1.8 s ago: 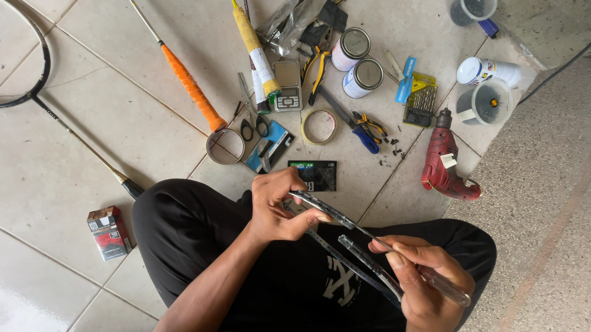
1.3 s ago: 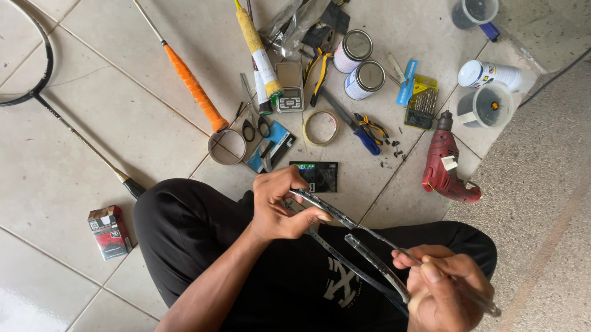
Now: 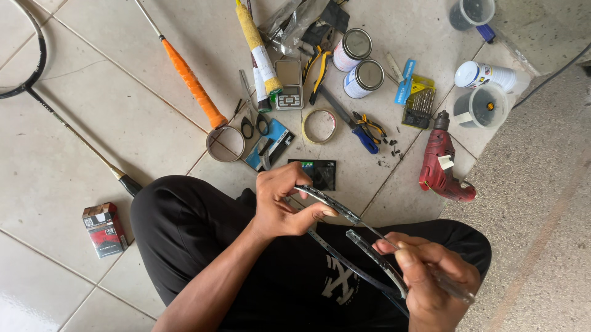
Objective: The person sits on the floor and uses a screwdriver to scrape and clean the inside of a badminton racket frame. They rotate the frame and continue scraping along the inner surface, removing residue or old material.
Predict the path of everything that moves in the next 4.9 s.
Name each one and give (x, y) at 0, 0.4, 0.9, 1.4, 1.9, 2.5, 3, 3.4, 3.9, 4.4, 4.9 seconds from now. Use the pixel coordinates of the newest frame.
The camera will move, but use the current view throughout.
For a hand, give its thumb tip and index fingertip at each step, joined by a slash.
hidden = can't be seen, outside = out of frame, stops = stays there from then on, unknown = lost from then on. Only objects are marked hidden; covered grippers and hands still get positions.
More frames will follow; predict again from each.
clear-handled screwdriver: (425, 267) (414, 279) (422, 279) (425, 271) (435, 271) (428, 270) (428, 268) (440, 279) (441, 283) (440, 290) (434, 251)
left hand: (335, 211)/(306, 198) (335, 211)/(306, 198) (336, 207)/(306, 196) (335, 205)/(306, 194) (334, 208)/(305, 195) (335, 211)/(308, 200) (337, 217)/(308, 201) (334, 216)/(306, 198) (334, 217)/(304, 199) (341, 221)/(312, 203) (341, 219)/(310, 203)
right hand: (404, 248)/(396, 252) (393, 266)/(393, 258) (407, 261)/(399, 266) (405, 262)/(406, 263) (424, 259)/(421, 268) (405, 253)/(405, 260) (411, 256)/(406, 259) (427, 263)/(422, 278) (422, 264)/(418, 274) (418, 275)/(416, 264) (402, 237)/(404, 237)

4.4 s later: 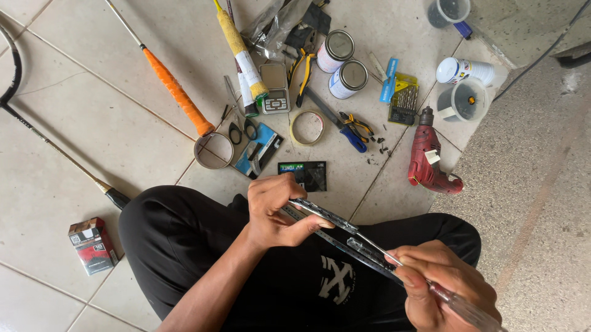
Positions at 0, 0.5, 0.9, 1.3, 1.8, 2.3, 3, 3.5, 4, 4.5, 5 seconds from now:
broken black badminton racket: (347, 240) (349, 235) (341, 236) (319, 247) (318, 243) (315, 236) (320, 238) (331, 226) (332, 222) (324, 227) (326, 226)
clear-handled screwdriver: (430, 285) (423, 247) (431, 217) (339, 172) (329, 177) (326, 177) (326, 177) (363, 173) (495, 232) (410, 254) (405, 254)
left hand: (331, 224)/(301, 207) (330, 221)/(300, 207) (324, 230)/(294, 214) (278, 245)/(248, 223) (276, 239)/(247, 224) (277, 232)/(248, 220) (277, 225)/(249, 214) (293, 199)/(268, 195) (303, 192)/(275, 187) (309, 201)/(275, 190) (311, 203)/(276, 189)
right hand: (409, 272)/(406, 261) (392, 235)/(393, 235) (479, 260)/(421, 205) (345, 185)/(339, 167) (343, 180)/(326, 177) (340, 180)/(326, 181) (342, 177)/(327, 180) (365, 177)/(356, 178) (477, 216)/(461, 200) (409, 256)/(405, 245) (400, 256)/(396, 249)

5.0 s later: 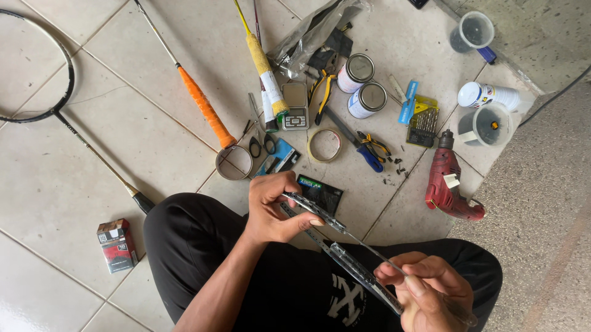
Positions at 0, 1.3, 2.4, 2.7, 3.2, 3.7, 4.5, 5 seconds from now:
clear-handled screwdriver: (416, 280) (417, 285) (415, 289) (420, 287) stops
right hand: (410, 283)/(407, 274) (407, 279)/(407, 282) (404, 281)/(399, 273) (407, 278)/(406, 271) (418, 282)/(415, 294) (420, 280)/(418, 291) (423, 297)/(412, 291) (413, 282)/(411, 287)

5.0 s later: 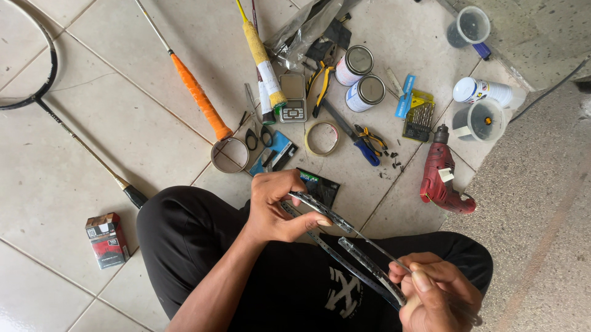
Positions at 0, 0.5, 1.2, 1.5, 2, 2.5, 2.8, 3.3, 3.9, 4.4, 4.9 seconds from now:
right hand: (414, 275)/(412, 280) (404, 262)/(396, 258) (410, 275)/(407, 278) (407, 265)/(404, 264) (406, 268)/(406, 266) (411, 270)/(409, 267) (410, 271)/(407, 268) (411, 275)/(408, 268) (409, 278)/(408, 269) stops

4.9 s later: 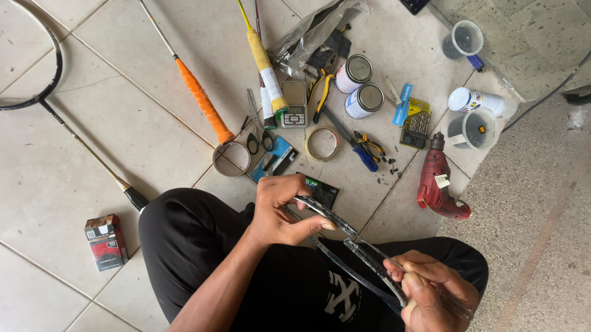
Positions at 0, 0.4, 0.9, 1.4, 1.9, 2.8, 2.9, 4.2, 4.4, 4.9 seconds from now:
clear-handled screwdriver: (421, 281) (417, 278) (422, 280) (427, 281) (423, 280) (456, 259) (451, 252) hidden hidden hidden
small thin grey strip: hidden hidden hidden hidden hidden hidden hidden (359, 234) (361, 235) (369, 241)
right hand: (410, 281)/(408, 270) (408, 279)/(405, 269) (412, 276)/(409, 271) (423, 275)/(419, 277) (413, 273)/(409, 271) (452, 253)/(443, 249) (464, 270)/(458, 262) (345, 236)/(340, 229) (342, 237)/(340, 223) (345, 231)/(329, 217)

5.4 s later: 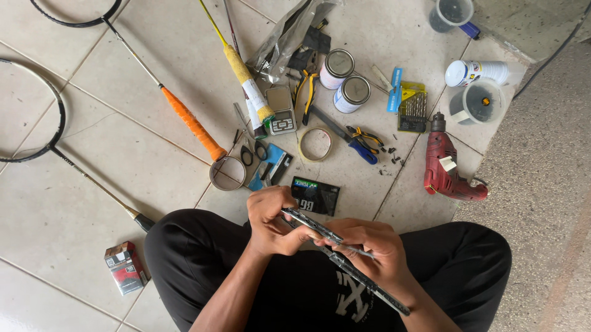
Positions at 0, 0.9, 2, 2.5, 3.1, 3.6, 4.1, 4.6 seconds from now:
broken black badminton racket: (334, 253) (343, 254) (344, 255) (346, 257) (342, 256) (349, 255) stops
left hand: (311, 233)/(291, 217) (322, 239)/(295, 219) (323, 237)/(296, 221) (325, 239)/(300, 222) (322, 237)/(298, 223) (331, 239)/(301, 221) (327, 240)/(301, 221) (324, 234)/(303, 220)
right hand: (335, 245)/(330, 245) (335, 233)/(321, 230) (334, 237)/(317, 242) (344, 249)/(330, 252) (336, 246)/(321, 251) (346, 233)/(337, 234) (347, 251)/(334, 254) (328, 244)/(321, 244)

